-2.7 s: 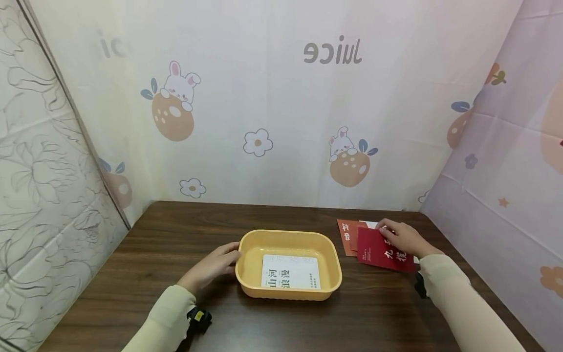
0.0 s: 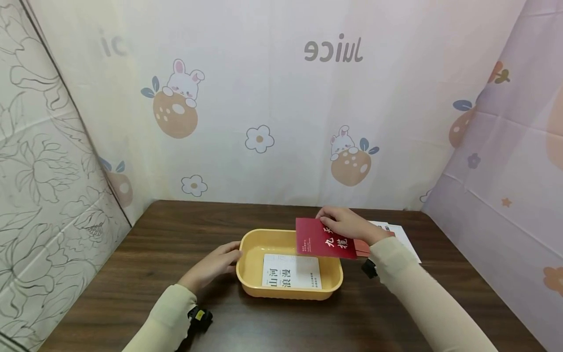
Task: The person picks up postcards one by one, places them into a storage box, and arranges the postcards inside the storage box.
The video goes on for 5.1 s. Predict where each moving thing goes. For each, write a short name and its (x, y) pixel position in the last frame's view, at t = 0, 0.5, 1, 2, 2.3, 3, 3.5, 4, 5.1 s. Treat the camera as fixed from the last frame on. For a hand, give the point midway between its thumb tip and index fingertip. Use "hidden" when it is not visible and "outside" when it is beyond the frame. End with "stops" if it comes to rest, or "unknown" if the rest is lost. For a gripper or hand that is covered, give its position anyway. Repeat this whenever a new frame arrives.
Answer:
crimson postcard with white calligraphy: (325, 239) (307, 246) (295, 256) (292, 267) (292, 268) stops
right hand: (327, 223) (309, 228) (300, 240) (300, 253) (299, 257) (298, 259) (310, 247) (334, 239) (376, 236)

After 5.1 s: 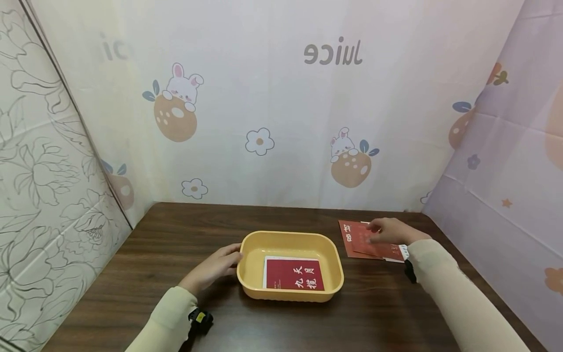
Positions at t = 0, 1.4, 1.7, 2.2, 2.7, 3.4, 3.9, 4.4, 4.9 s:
salmon red postcard with faint text grid: (376, 244) (374, 243) (374, 242) (377, 242) (379, 242) (373, 237) (362, 232) (347, 235) (331, 239)
right hand: (377, 238) (381, 240) (381, 240) (384, 232) (387, 229) (381, 220) (370, 219) (351, 218) (335, 222)

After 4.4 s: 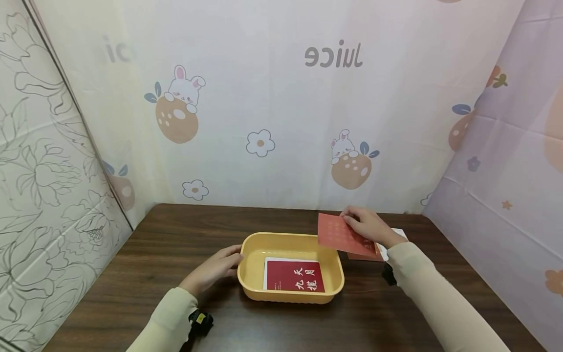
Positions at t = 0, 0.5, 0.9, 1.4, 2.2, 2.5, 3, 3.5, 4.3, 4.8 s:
salmon red postcard with faint text grid: (347, 236) (332, 240) (316, 246) (304, 254) (296, 267) (294, 269) (293, 271) stops
right hand: (351, 220) (335, 224) (322, 228) (309, 236) (304, 247) (302, 250) (300, 256) (301, 260) (321, 238) (340, 232)

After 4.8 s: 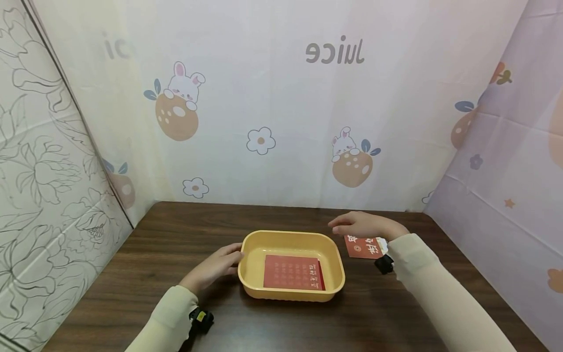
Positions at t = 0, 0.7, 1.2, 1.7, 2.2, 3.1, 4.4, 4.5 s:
orange-red postcard with bold white characters: (363, 243) (363, 243) (363, 243) (362, 239) (362, 238) (364, 239) (360, 231) (360, 229)
right hand: (341, 231) (371, 232) (380, 236) (380, 239) (377, 239) (379, 237) (380, 217) (380, 214)

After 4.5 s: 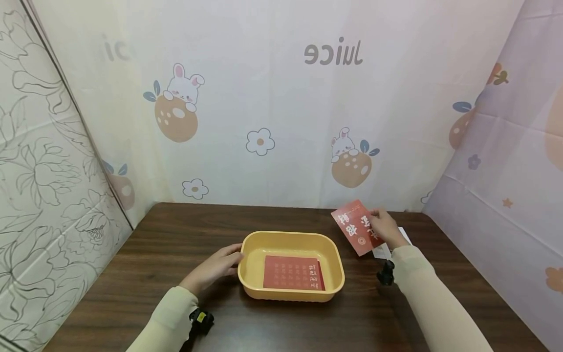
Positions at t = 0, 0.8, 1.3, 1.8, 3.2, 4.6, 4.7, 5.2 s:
orange-red postcard with bold white characters: (358, 228) (346, 222) (335, 225) (323, 229) (298, 258) (294, 271) stops
right hand: (379, 214) (361, 205) (346, 205) (332, 210) (299, 240) (294, 257) stops

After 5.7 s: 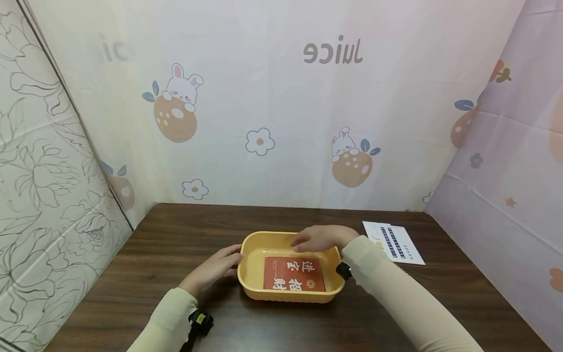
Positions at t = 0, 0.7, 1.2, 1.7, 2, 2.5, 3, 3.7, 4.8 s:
right hand: (301, 252) (318, 239) (343, 237) (370, 240) (383, 242) (403, 242) (414, 246) (416, 251) unknown

